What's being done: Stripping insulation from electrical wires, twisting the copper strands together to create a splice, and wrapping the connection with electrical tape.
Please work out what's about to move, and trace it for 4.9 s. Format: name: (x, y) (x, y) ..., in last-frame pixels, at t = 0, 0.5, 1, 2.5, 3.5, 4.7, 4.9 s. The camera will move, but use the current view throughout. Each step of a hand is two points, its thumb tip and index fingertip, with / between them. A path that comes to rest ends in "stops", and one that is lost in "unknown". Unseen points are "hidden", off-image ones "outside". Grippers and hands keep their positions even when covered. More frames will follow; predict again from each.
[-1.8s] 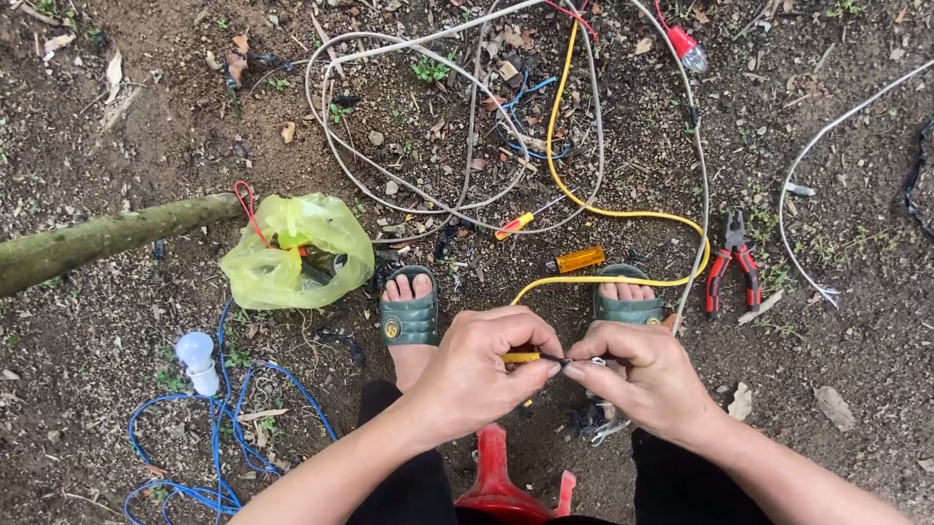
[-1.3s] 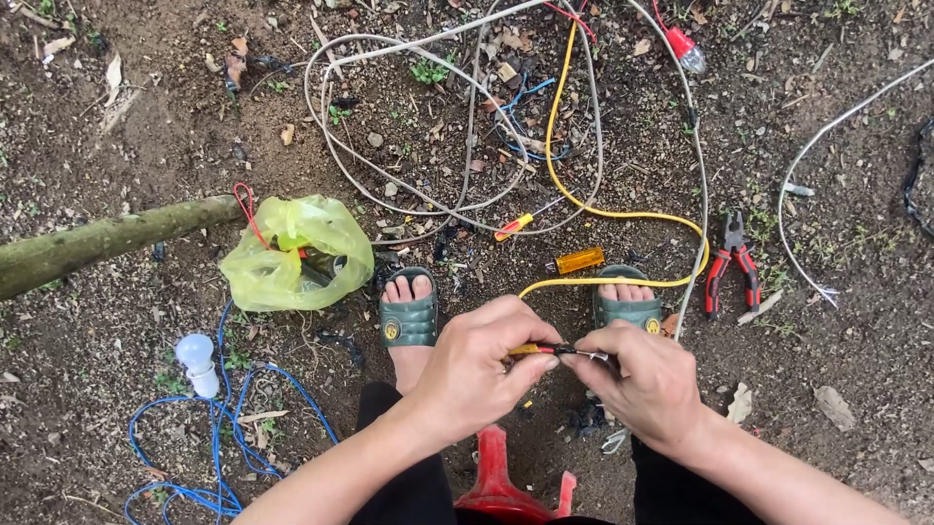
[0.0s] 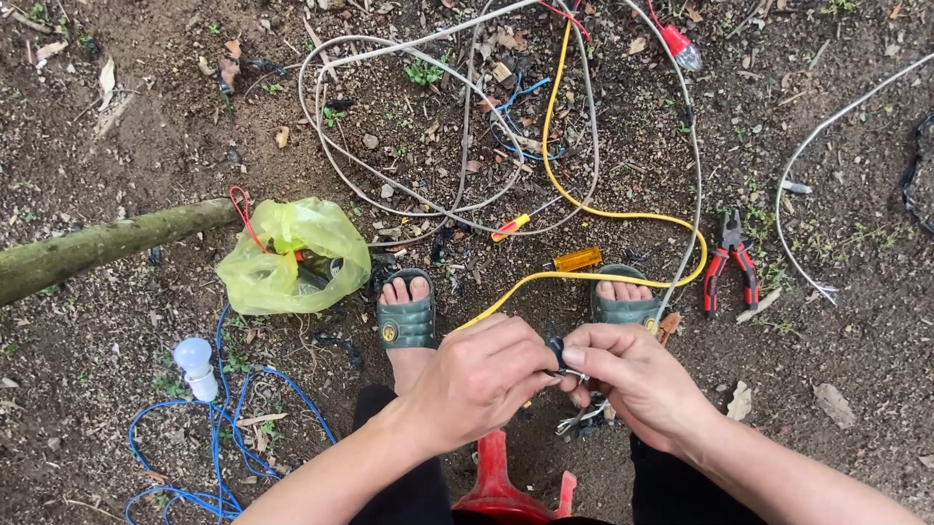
left hand: (560, 372)/(552, 366) (558, 366)/(548, 360) (540, 354)/(535, 355) (539, 374)/(552, 358) (561, 369)/(563, 368) (558, 374)/(557, 349) (560, 373)/(562, 347)
right hand: (562, 355)/(566, 370) (558, 346)/(562, 366) (563, 341)/(563, 361) (573, 388)/(562, 351) (574, 368)/(577, 325) (570, 357)/(569, 371) (569, 360)/(571, 374)

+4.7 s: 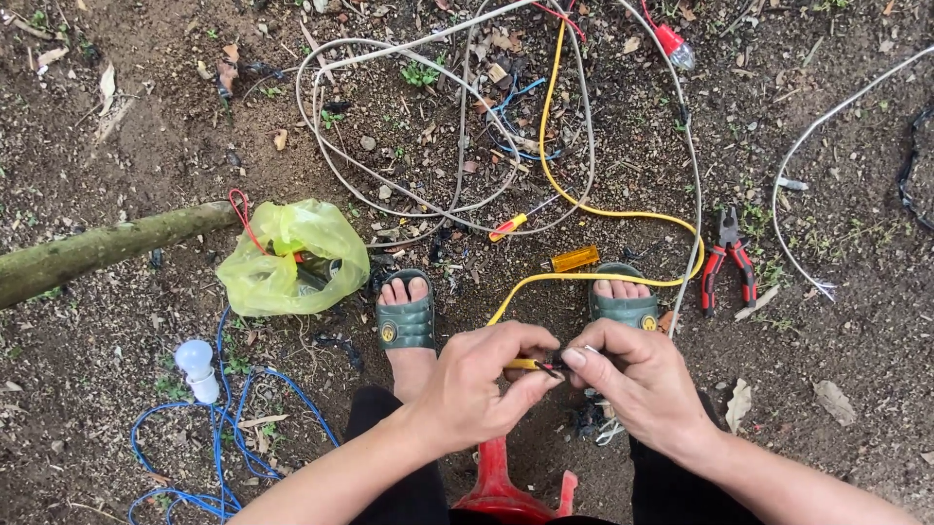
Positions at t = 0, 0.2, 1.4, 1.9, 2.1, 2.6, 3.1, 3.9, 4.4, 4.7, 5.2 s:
left hand: (554, 373)/(553, 348) (557, 372)/(559, 346) (541, 378)/(550, 380) (542, 390)/(558, 359) (553, 379)/(554, 364) (539, 363)/(547, 358) (546, 368)/(543, 357) (543, 370)/(555, 369) (548, 366)/(555, 363) (558, 357)/(557, 348) (530, 344)/(543, 344)
right hand: (566, 356)/(566, 369) (565, 359)/(568, 372) (567, 376)/(563, 373) (570, 381)/(567, 379) (570, 382)/(567, 378) (573, 368)/(562, 366) (572, 367)/(565, 371) (566, 365)/(573, 380) stops

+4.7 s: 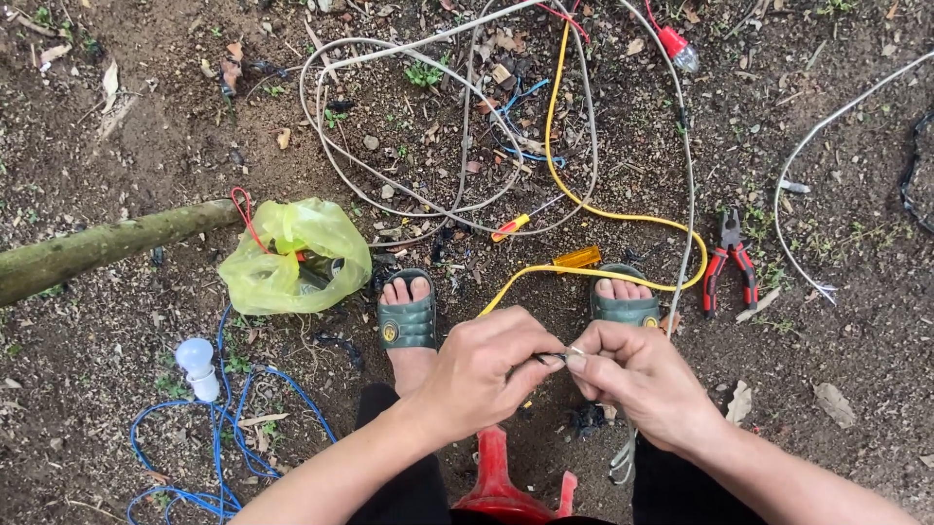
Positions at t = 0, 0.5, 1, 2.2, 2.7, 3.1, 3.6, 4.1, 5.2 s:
yellow electrical cable: (638, 217) (638, 219) (638, 219) hidden outside outside outside outside outside
long grey-white electrical cable: (690, 190) (692, 189) (692, 187) outside outside outside outside outside outside
left hand: (561, 358)/(561, 349) (534, 344)/(547, 344) (555, 345)/(537, 353) outside outside outside outside outside outside
right hand: (566, 359)/(575, 379) (566, 360)/(568, 375) (568, 353)/(567, 380) outside outside outside outside outside outside

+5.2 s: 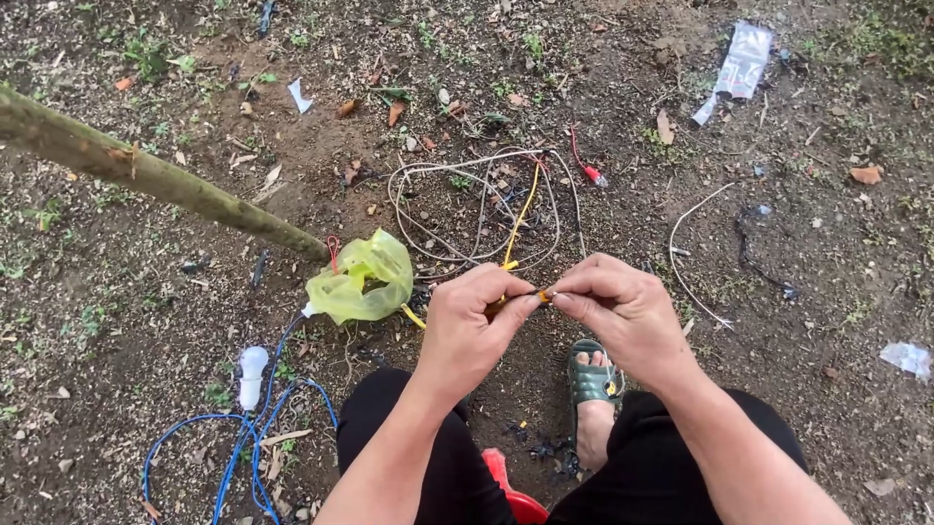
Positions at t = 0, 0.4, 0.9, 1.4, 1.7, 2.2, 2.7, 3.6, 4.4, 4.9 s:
yellow electrical cable: (518, 225) (514, 221) (509, 224) (506, 223) (501, 222) (505, 224) (498, 221) (503, 221) stops
long grey-white electrical cable: (579, 222) (575, 220) (570, 221) stops
left hand: (532, 293)/(536, 295) (526, 286)/(529, 285) (527, 284)/(528, 272) (537, 292)/(538, 285) (541, 293)/(540, 293) (492, 266)/(505, 270) (520, 284)/(536, 281) (528, 269)/(533, 268) (548, 295)/(547, 293) (540, 288)/(541, 286)
right hand: (555, 294)/(544, 294) (544, 293)/(539, 291) (544, 292)/(541, 291) (545, 295)/(542, 294) (548, 295)/(541, 297) (546, 301)/(535, 305) (550, 294)/(538, 295) (578, 269)/(565, 264) (559, 277)/(553, 282) (556, 288)/(552, 281)

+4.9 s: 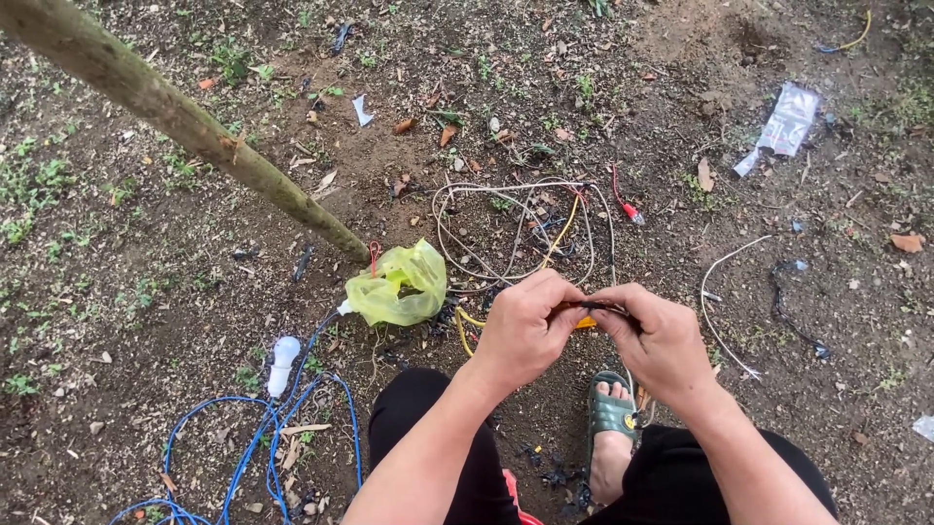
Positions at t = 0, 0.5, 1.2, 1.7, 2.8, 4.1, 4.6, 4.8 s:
left hand: (583, 304)/(584, 303) (591, 310)/(590, 317) (581, 296)/(588, 291) (577, 297)/(578, 289) (592, 297)/(594, 290) (588, 305)/(593, 304) (587, 332)/(585, 335) (586, 339)/(581, 343)
right hand: (596, 307)/(592, 300) (598, 314)/(596, 331) (587, 320)/(584, 331) (611, 307)/(599, 311) (603, 304)/(592, 310) (615, 307)/(617, 291) (616, 334)/(590, 313) (608, 339)/(587, 318)

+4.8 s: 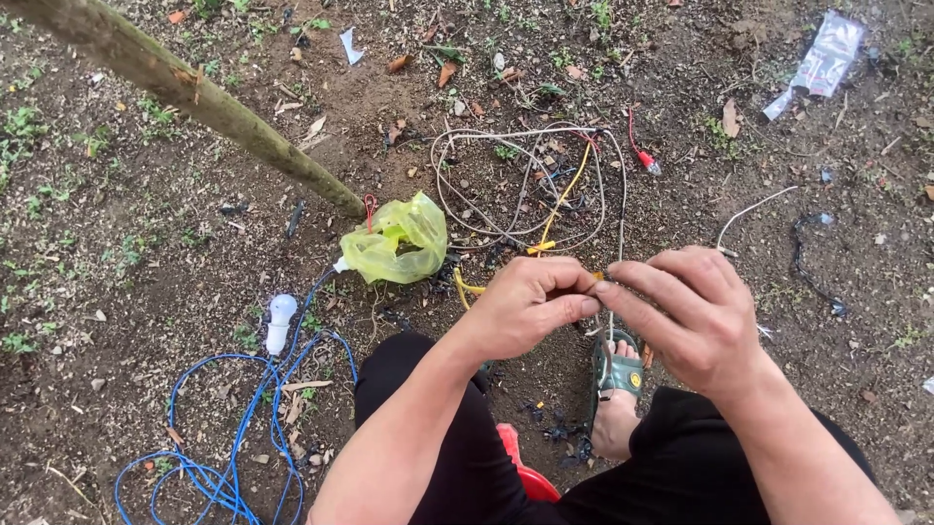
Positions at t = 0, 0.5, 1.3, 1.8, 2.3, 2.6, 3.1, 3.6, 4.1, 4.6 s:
left hand: (598, 306)/(592, 312) (590, 295)/(579, 295) (608, 290)/(595, 290) (600, 309)/(592, 302) (608, 314)/(601, 312) (602, 295)/(598, 296) (606, 301)/(600, 302) (590, 277)/(591, 278) (597, 280)/(608, 270) (596, 279)/(612, 274)
right hand: (625, 310)/(602, 285) (617, 303)/(614, 307) (638, 307)/(639, 270) (625, 305)/(615, 308) (614, 321)/(631, 342) (633, 293)/(635, 288) (617, 298)/(615, 300) (605, 294)/(600, 276) (613, 289)/(603, 291) (615, 287)/(606, 295)

